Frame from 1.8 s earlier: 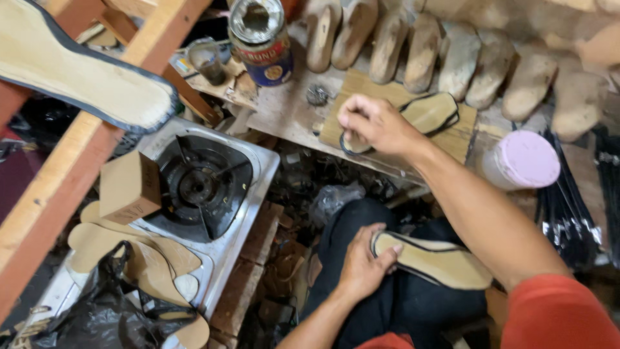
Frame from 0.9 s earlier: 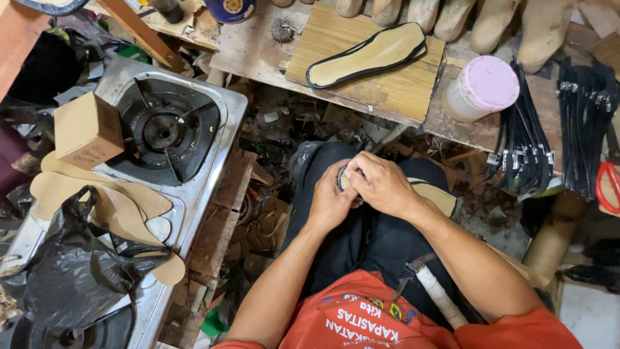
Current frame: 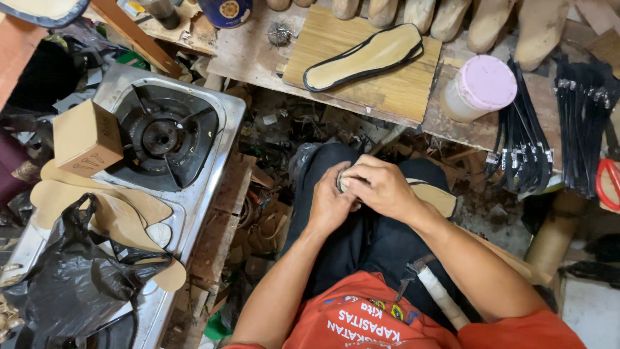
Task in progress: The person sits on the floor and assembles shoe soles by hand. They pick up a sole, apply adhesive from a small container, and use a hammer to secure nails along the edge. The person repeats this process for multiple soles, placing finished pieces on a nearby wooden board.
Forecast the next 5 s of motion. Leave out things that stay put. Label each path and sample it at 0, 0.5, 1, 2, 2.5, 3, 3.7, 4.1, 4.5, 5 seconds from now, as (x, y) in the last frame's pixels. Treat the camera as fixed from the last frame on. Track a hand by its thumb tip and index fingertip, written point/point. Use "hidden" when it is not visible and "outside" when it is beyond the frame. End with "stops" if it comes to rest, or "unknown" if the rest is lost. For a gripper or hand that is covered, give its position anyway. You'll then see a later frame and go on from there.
tan insole with black trim: (428, 196) (388, 194) (400, 192) (401, 192) (388, 191) (390, 194) (409, 252) (406, 253) (392, 241) (380, 224)
hammer with white-wrapped handle: (435, 290) (432, 287) (389, 218) (384, 200) (396, 207) (431, 287) stops
left hand: (356, 187)/(349, 163) (352, 179)/(340, 163) (350, 184)/(342, 164) (354, 181)/(345, 163) (354, 180)/(347, 165) (351, 185)/(344, 170) (390, 263)/(390, 222) (407, 249)/(407, 215) (395, 222)/(395, 205) (386, 191)/(385, 180)
right hand: (349, 182)/(349, 174) (428, 303)/(426, 260) (381, 230)/(384, 210) (378, 222)/(383, 196) (382, 219)/(387, 193) (431, 306)/(435, 280) (423, 255)/(438, 223) (409, 258)/(422, 227) (410, 233)/(414, 204) (327, 59)/(326, 48)

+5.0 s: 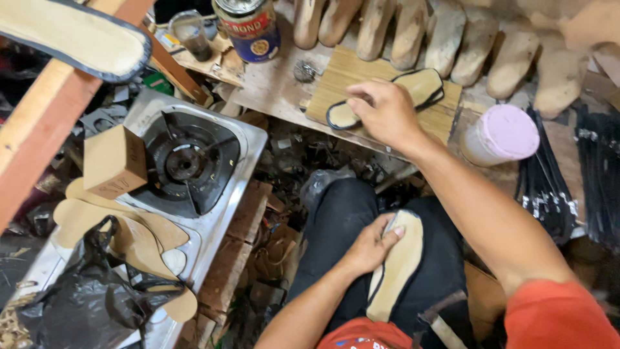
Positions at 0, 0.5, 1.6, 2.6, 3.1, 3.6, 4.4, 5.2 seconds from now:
hammer with white-wrapped handle: (444, 330) (444, 330) (444, 330) (444, 330) (458, 336) (478, 311) (477, 305) (453, 285)
left hand: (402, 231)/(401, 219) (406, 230)/(404, 219) (408, 231)/(404, 215) (418, 246)/(416, 237) (412, 244)/(412, 243) (411, 244)/(410, 241) (414, 250)/(413, 234) (413, 254)/(411, 226)
right hand: (352, 102)/(351, 90) (311, 82)/(312, 77) (377, 132)/(371, 126) (421, 242)/(424, 232) (434, 326)/(442, 302) (445, 309)/(461, 287) (446, 304)/(454, 290) (428, 291)/(441, 267)

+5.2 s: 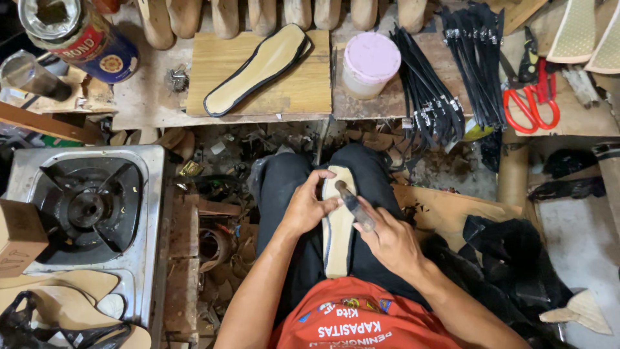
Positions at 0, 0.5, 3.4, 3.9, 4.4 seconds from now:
hammer with white-wrapped handle: (362, 215) (388, 253) hidden (391, 257) (391, 257)
wooden shoe last: hidden hidden hidden (359, 125) (337, 174)
left hand: (343, 201)/(333, 177) (342, 199)/(324, 162) (312, 163)/(313, 160) (367, 181)/(322, 122) (313, 200)/(326, 151)
right hand: (362, 229)/(364, 203) (389, 271)/(381, 247) unknown

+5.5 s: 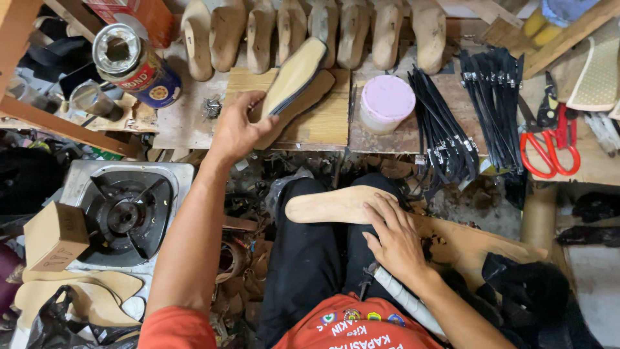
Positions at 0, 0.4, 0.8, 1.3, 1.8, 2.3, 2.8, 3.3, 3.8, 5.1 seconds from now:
wooden shoe last: (341, 206) (341, 204) (341, 205) (342, 213) (338, 216) (339, 217) (338, 219) (342, 201) (328, 216) (334, 219)
stacked tan insoles with black trim: (289, 83) (259, 73) (253, 85) stops
tan insole with black trim: (302, 102) (302, 102) (298, 100) (344, 179) (332, 206) (336, 206) (335, 207) (341, 211) (326, 233) (332, 210)
left hand: (273, 119)/(258, 94) (273, 114)/(252, 99) (290, 130)/(272, 107) (316, 199)/(311, 170) (316, 230)/(312, 191) (307, 231)/(297, 194) (308, 231)/(295, 194) (304, 220)/(297, 210) (277, 239)/(276, 222) (312, 214)/(296, 197)
right hand: (367, 236)/(367, 204) (366, 235)/(367, 203) (367, 235)/(367, 203) (368, 241)/(367, 211) (344, 224)/(342, 203) (351, 222)/(343, 204) (348, 223)/(340, 204) (365, 221)/(375, 185) (370, 243)/(377, 213) (350, 227)/(350, 205)

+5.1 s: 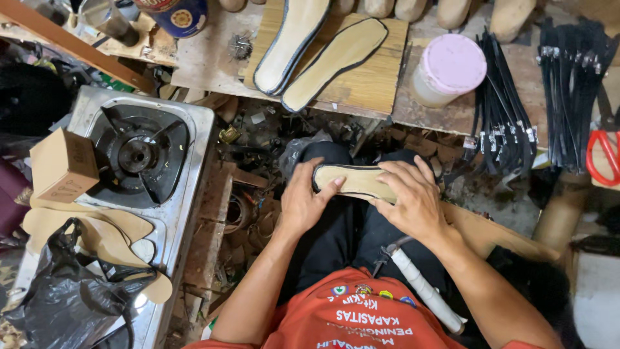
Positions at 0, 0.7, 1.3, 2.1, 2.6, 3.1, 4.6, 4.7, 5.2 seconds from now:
tan insole with black trim: (363, 181) (373, 183) (358, 180) (363, 182) (367, 182) (367, 184) (401, 183) stops
left hand: (338, 182)/(322, 161) (342, 185)/(337, 168) (337, 182)/(333, 167) (341, 184)/(337, 169) (341, 185)/(337, 168) (340, 187)/(336, 169) (340, 184)/(334, 163) stops
right hand: (376, 202)/(381, 179) (315, 104)/(318, 95) (245, 56)/(243, 53) (237, 29)/(246, 28) (246, 22)/(254, 23) (258, 47)/(247, 44) (322, 173)/(325, 168) (320, 172)/(323, 168) (316, 176)/(323, 173)

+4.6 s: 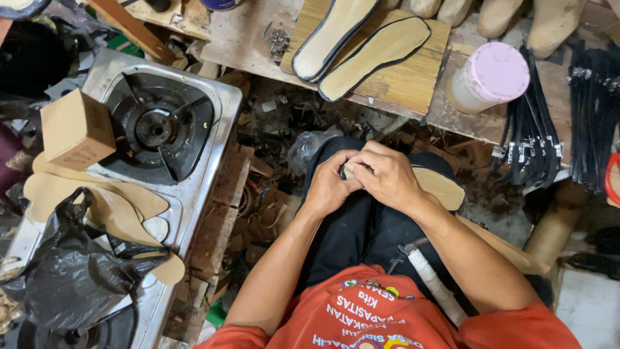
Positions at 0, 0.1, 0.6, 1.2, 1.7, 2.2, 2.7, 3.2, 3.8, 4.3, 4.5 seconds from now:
hammer with white-wrapped handle: (431, 280) (431, 280) (431, 280) (431, 280) (425, 240) (383, 200) (418, 208) (438, 274) (428, 281) stops
wooden shoe last: hidden hidden hidden (394, 195) (400, 195) (394, 194) (388, 194) (397, 196) (422, 198) (422, 217) (419, 209)
tan insole with black trim: (431, 185) (430, 185) (428, 186) (400, 182) (407, 184) (413, 185) (392, 180) (402, 183) (420, 214) (410, 244) (405, 240)
left hand: (366, 180)/(361, 158) (365, 179)/(361, 157) (361, 179)/(359, 155) (367, 177)/(358, 157) (370, 179)/(363, 160) (364, 181)/(361, 158) (367, 180)/(361, 160) (363, 181)/(351, 150) (366, 228)/(359, 208) (416, 236)/(420, 209) (411, 225)/(419, 207)
right hand: (353, 166)/(355, 162) (351, 166)/(353, 162) (346, 170)/(353, 167) (399, 249)/(404, 217) (408, 254)/(413, 234) (382, 223)/(386, 200) (398, 218)/(406, 186) (434, 299)/(431, 276) (459, 225)/(474, 202) (418, 250)/(436, 217) (414, 242)/(428, 211)

